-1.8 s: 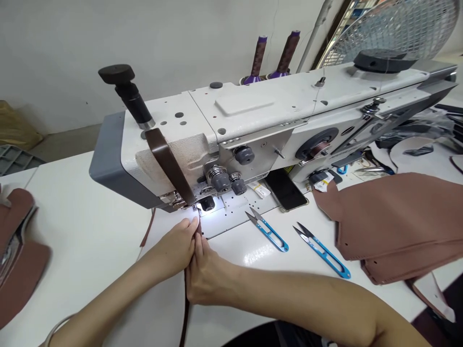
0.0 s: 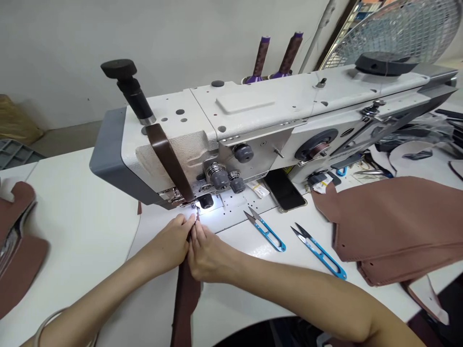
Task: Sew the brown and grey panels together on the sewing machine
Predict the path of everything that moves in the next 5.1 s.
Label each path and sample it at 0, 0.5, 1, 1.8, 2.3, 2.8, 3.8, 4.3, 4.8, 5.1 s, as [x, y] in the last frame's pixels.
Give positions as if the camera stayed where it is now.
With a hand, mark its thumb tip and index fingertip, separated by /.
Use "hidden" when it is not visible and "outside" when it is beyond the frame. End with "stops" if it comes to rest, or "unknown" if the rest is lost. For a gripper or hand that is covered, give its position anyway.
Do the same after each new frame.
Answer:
large brown and grey panel: [158, 297] [162, 293] [163, 287] [161, 289] [156, 232] [148, 231] [148, 225] [154, 225] [157, 222] [155, 220]
left hand: [183, 239]/[195, 215] [187, 233]/[198, 222] [185, 235]/[196, 226] [186, 248]/[198, 220] [187, 234]/[198, 215] [181, 232]/[192, 212] [186, 227]/[195, 218] [186, 229]/[196, 233] [190, 223]/[196, 224] [185, 228]/[195, 226]
right hand: [192, 251]/[189, 241] [193, 248]/[189, 240] [193, 252]/[189, 243] [190, 260]/[188, 250] [190, 254]/[187, 245] [192, 254]/[188, 243] [197, 238]/[193, 229] [194, 255]/[188, 241] [191, 249]/[186, 237] [191, 260]/[184, 246]

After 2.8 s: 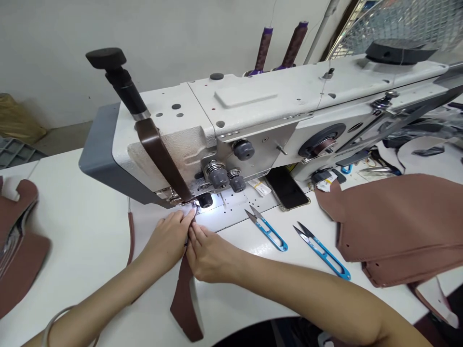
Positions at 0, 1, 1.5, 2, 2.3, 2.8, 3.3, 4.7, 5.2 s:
large brown and grey panel: [148, 229] [147, 224] [154, 223] [157, 221] [155, 219] [156, 218] [156, 216] hidden hidden
left hand: [181, 230]/[192, 210] [186, 225]/[195, 217] [186, 228]/[196, 231] [190, 222]/[196, 223] [186, 227]/[195, 225] [191, 223]/[199, 224] [185, 213]/[194, 218] unknown
right hand: [192, 253]/[188, 241] [197, 236]/[193, 228] [194, 254]/[189, 240] [191, 248]/[186, 235] [191, 259]/[184, 244] [187, 253]/[184, 236] [188, 244]/[182, 227] unknown

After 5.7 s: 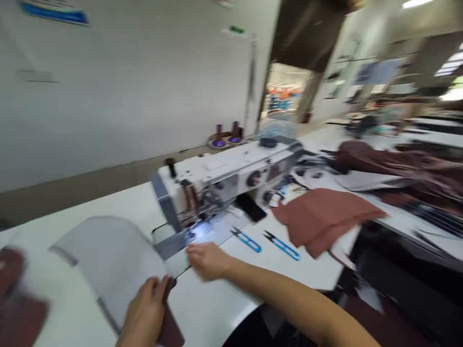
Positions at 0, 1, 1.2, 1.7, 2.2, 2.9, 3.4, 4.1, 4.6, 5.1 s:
large brown and grey panel: [116, 265] outside outside outside outside outside outside [173, 336] [188, 320] [193, 312]
long brown and grey strip: hidden hidden hidden hidden hidden hidden outside [148, 340] [178, 299] [184, 285]
left hand: [157, 295]/[168, 282] outside/[7, 276] [107, 327]/[125, 303] [147, 340]/[157, 304] outside unknown
right hand: [193, 265]/[190, 256] outside outside [158, 312]/[143, 308] [157, 297]/[156, 299] [170, 277]/[145, 284] [158, 290]/[145, 287] [180, 288]/[175, 280] [195, 278]/[191, 273] [198, 271]/[195, 267]

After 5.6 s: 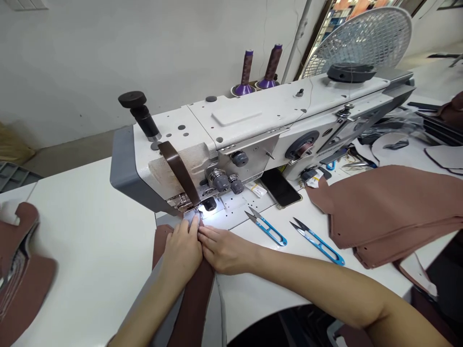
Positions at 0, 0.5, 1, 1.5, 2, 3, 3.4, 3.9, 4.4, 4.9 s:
large brown and grey panel: [195, 304] [198, 309] [201, 295] [202, 310] [203, 295] [200, 309] [200, 297] [198, 295] [195, 298] [193, 299]
long brown and grey strip: [156, 284] [183, 250] [183, 248] [184, 241] [181, 291] [182, 241] [180, 237] [180, 231] stops
left hand: [191, 236]/[195, 217] [186, 254]/[195, 231] [192, 238]/[195, 219] [192, 259]/[199, 233] [192, 242]/[198, 220] [190, 262]/[201, 236] [191, 246]/[200, 223] [193, 241]/[200, 222] [195, 243]/[205, 231] [195, 240]/[204, 231]
right hand: [203, 253]/[200, 245] [207, 261]/[205, 252] [205, 252]/[199, 237] [209, 279]/[204, 262] [205, 260]/[199, 244] [206, 279]/[204, 266] [206, 264]/[203, 257] [205, 261]/[204, 256] [207, 266]/[207, 263] [206, 263]/[202, 255]

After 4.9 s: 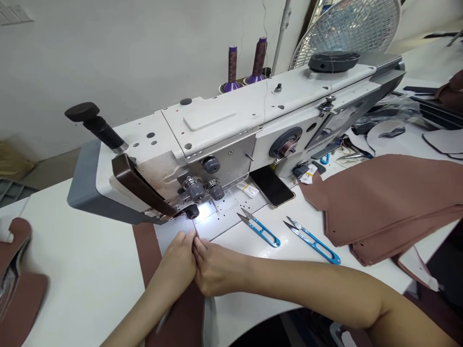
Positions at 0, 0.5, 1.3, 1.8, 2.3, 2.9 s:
large brown and grey panel: [184, 308] [181, 312] [177, 298] [170, 291] [145, 254] [145, 246]
long brown and grey strip: [168, 236] [168, 235] [170, 229] [168, 228] [177, 224] [187, 226]
left hand: [186, 247]/[196, 236] [186, 249]/[196, 241] [176, 248]/[190, 238] [181, 237]/[192, 231] [180, 232]/[189, 226] [185, 234]/[190, 236]
right hand: [198, 270]/[194, 261] [198, 270]/[196, 260] [196, 262]/[195, 254] [194, 255]/[187, 240] [197, 263]/[191, 252] [195, 261]/[189, 251]

